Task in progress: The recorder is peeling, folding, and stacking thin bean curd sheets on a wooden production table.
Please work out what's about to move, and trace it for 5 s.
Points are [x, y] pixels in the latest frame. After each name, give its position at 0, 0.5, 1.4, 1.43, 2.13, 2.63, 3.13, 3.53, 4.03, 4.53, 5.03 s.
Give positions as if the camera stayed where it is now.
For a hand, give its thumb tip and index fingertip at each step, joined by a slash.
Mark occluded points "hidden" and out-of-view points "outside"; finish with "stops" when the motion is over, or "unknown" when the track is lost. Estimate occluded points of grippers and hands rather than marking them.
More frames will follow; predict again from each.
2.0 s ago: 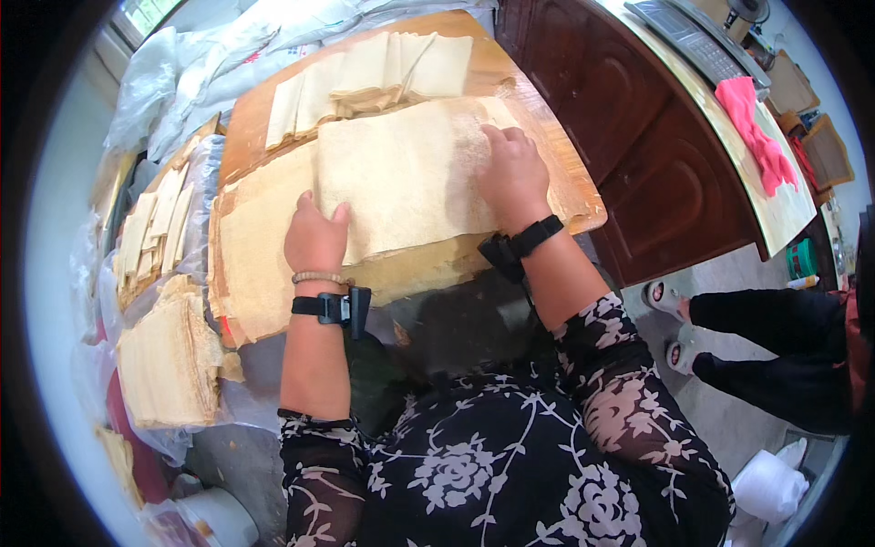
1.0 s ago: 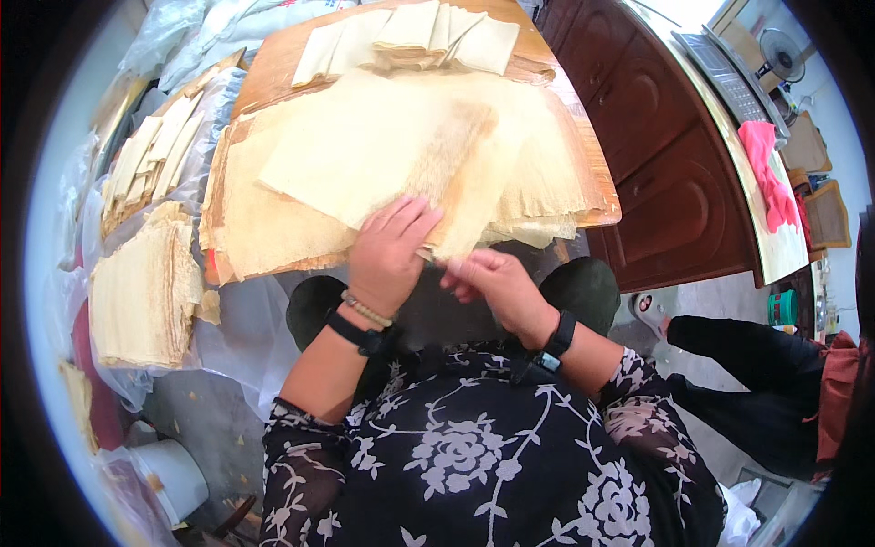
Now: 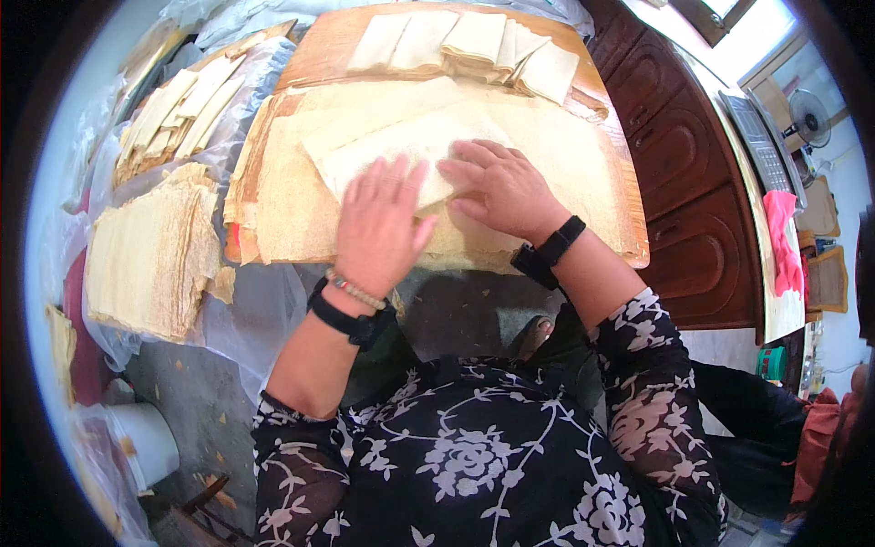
pale bean curd sheet: [403, 157] [419, 187] [399, 195] [398, 194] [420, 187] [414, 28] [391, 40] stops
pale bean curd sheet: hidden hidden hidden hidden [419, 176] [419, 176] [419, 176] [419, 176] [435, 159] [512, 177] [486, 174]
left hand: [401, 202]/[394, 161] [361, 234]/[375, 223] [323, 207]/[316, 212] [320, 207]/[311, 209] [384, 176]/[378, 169] [418, 61]/[410, 55] [321, 247]/[322, 236] [262, 259]/[270, 257] [273, 198]/[284, 186] [426, 203]/[430, 221] [416, 177]/[410, 189]
right hand: [464, 202]/[453, 166] [516, 211]/[504, 189] [476, 162]/[496, 163] [474, 163]/[495, 163] [512, 199]/[507, 158] [611, 272]/[608, 258] [534, 285]/[522, 278] [401, 288]/[386, 282] [324, 201]/[333, 171] [579, 213]/[567, 205] [588, 241]/[564, 236]

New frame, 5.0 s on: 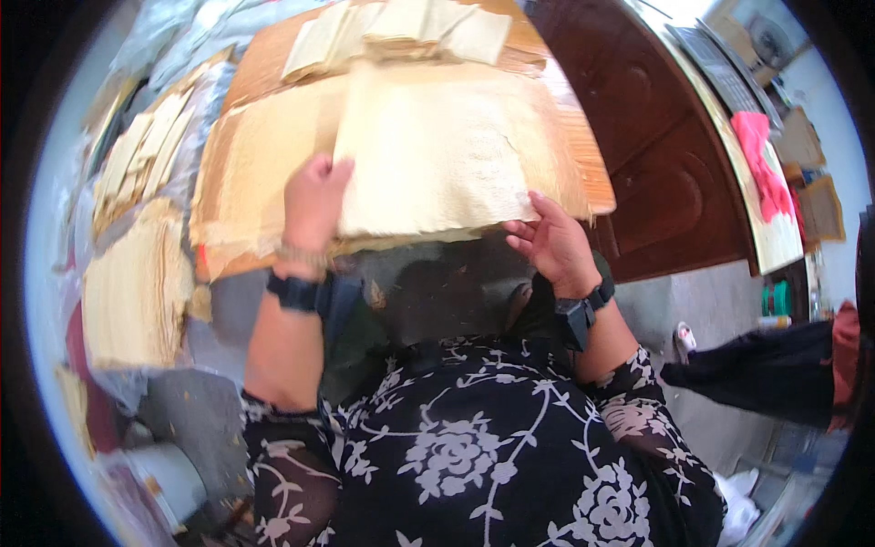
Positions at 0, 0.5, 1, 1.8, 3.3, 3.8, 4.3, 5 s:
pale bean curd sheet: [437, 150] [383, 136] [384, 142] [343, 130] [348, 168] [333, 185] [352, 74] [343, 23]
left hand: [352, 163]/[350, 176] [423, 236]/[415, 191] [412, 228]/[421, 196] [280, 175]/[300, 168] [265, 199]/[267, 203] [276, 195]/[255, 175] [299, 109]/[296, 112] [390, 231]/[398, 217]
right hand: [540, 193]/[516, 193] [495, 244]/[472, 252] [543, 214]/[521, 227] [421, 224]/[409, 177] [411, 126]/[420, 132] [356, 193]/[348, 156] [490, 181]/[486, 136] [580, 231]/[569, 216]

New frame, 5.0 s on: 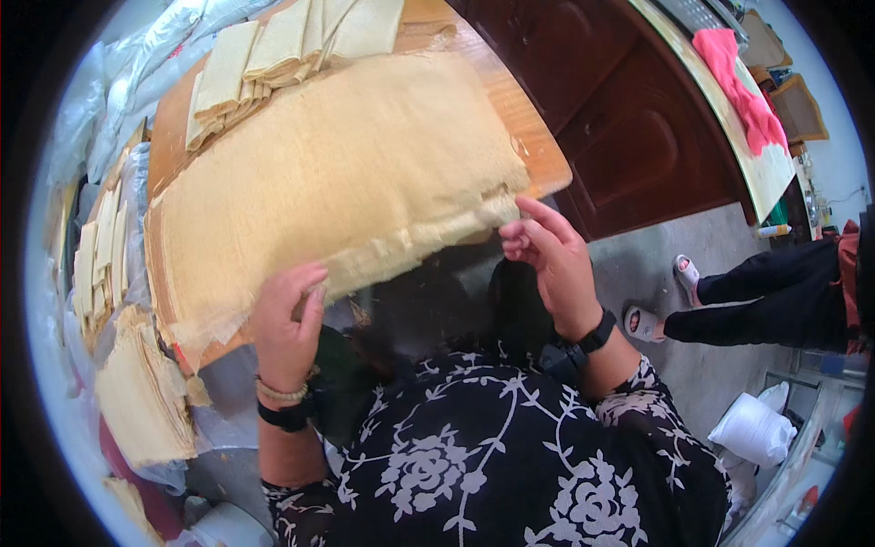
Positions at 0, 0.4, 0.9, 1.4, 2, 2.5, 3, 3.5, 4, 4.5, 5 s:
bean curd sheet with brown ragged edge: [335, 178] [335, 178] [335, 178] [335, 178] [318, 161] [292, 150] [253, 136] [255, 214] [281, 168] [287, 170] [300, 189]
left hand: [322, 293]/[324, 276] [398, 361]/[400, 355] [439, 244]/[438, 214] [452, 206]/[442, 164] [419, 136]/[424, 116] [389, 138]/[411, 103] [154, 198]/[153, 186] [224, 288]/[250, 290] [219, 329]/[205, 321] [206, 292]/[220, 302] [343, 364]/[351, 368]
right hand: [533, 224]/[518, 205] [520, 192]/[494, 183] [522, 182]/[502, 165] [533, 210]/[507, 192] [497, 233]/[481, 213] [403, 130]/[408, 129] [409, 128]/[417, 109] [284, 208]/[309, 182] [368, 72]/[376, 31] [306, 264]/[273, 222] [344, 276]/[305, 249]

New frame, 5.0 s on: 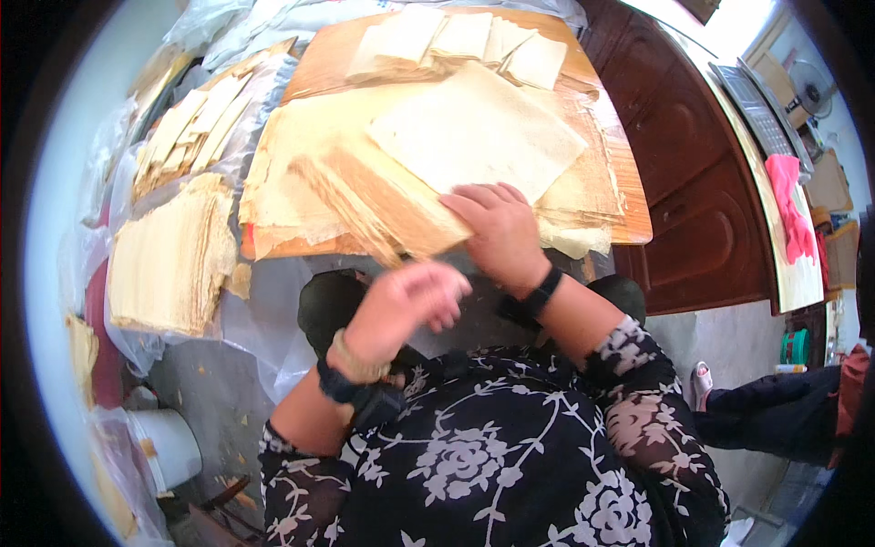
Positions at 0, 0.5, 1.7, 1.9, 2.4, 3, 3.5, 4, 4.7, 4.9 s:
bean curd sheet with brown ragged edge: [444, 157] [510, 181] [524, 205] [535, 170] [523, 156] [519, 139] [517, 185] [507, 184] [531, 56] [517, 49]
left hand: [449, 293]/[451, 302] [409, 229]/[441, 178] [455, 242]/[485, 223] [478, 208]/[481, 193] [460, 161]/[442, 172] [489, 191]/[495, 157] [438, 176]/[437, 182] [438, 177]/[422, 175] [490, 46]/[492, 47] [494, 52]/[490, 44]
right hand: [465, 234]/[448, 197] [564, 244]/[555, 225] [583, 268]/[576, 245] [606, 214]/[594, 209] [563, 223]/[572, 179] [576, 199]/[569, 167] [592, 186]/[583, 187] [538, 213]/[539, 177] [635, 229]/[646, 203] [631, 249]/[638, 225]

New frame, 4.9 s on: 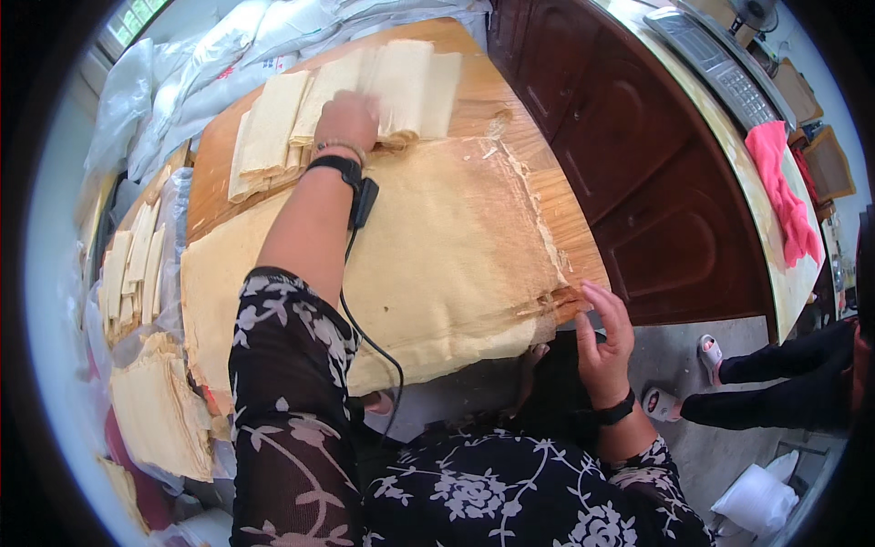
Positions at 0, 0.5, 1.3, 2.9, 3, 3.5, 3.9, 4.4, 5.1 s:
large pale bean curd sheet: [383, 267] [383, 267] [383, 267] [313, 281] [315, 276] [248, 221] [236, 178] [325, 219] [330, 264]
small torn bean curd scrap: hidden hidden hidden hidden hidden hidden [182, 206] [195, 245] [120, 242]
left hand: [370, 104]/[364, 93] [385, 197]/[388, 179] [258, 402]/[247, 389] [229, 367]/[219, 349] [231, 366]/[224, 346] [226, 264]/[225, 255] [216, 247]/[195, 229] [204, 256]/[191, 253] [128, 283]/[118, 260]
right hand: [584, 320]/[588, 292] [571, 341]/[570, 324] [505, 349]/[485, 324] [241, 356]/[237, 337] [239, 348]/[239, 330] [202, 263]/[233, 256] [201, 244]/[220, 241] [303, 269]/[308, 279] [250, 366]/[228, 343]

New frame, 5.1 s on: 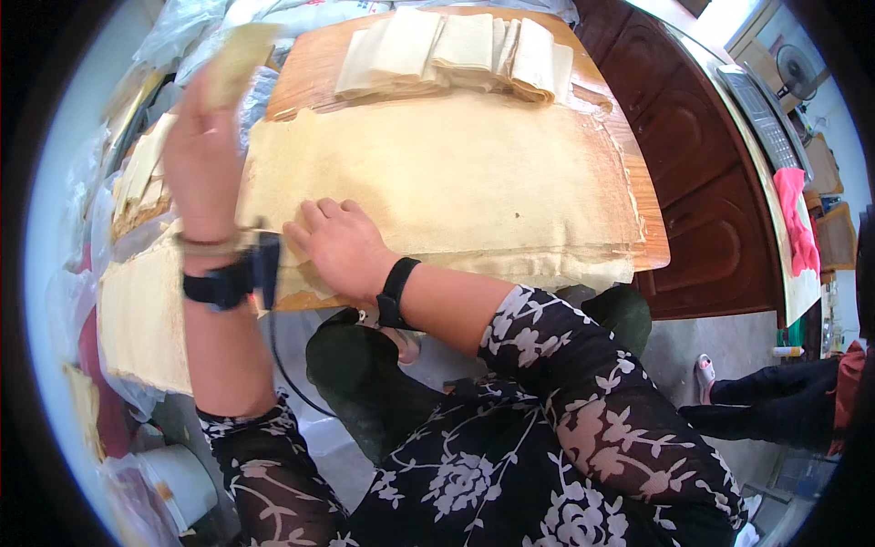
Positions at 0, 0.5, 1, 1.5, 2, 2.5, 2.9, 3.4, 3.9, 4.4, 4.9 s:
large pale bean curd sheet: [437, 178] [422, 143] [473, 144] [491, 161] [514, 169] [530, 119] [559, 85] [666, 91] [710, 98] [735, 53] [463, 165]
left hand: [225, 107]/[220, 83] [207, 261]/[194, 234] [441, 216]/[375, 155] [415, 234]/[433, 196] [434, 181]/[413, 179] [557, 99]/[544, 107] [543, 121]/[529, 111] [534, 218]/[533, 181] [543, 216]/[538, 181] [553, 210]/[554, 171] [395, 222]/[444, 207]
right hand: [318, 259]/[298, 229] [418, 145]/[407, 166] [509, 157]/[495, 142] [574, 177]/[561, 173] [511, 274]/[527, 221] [554, 200]/[580, 160] [601, 155]/[598, 151] [728, 92]/[725, 94] [752, 45]/[739, 37] unknown

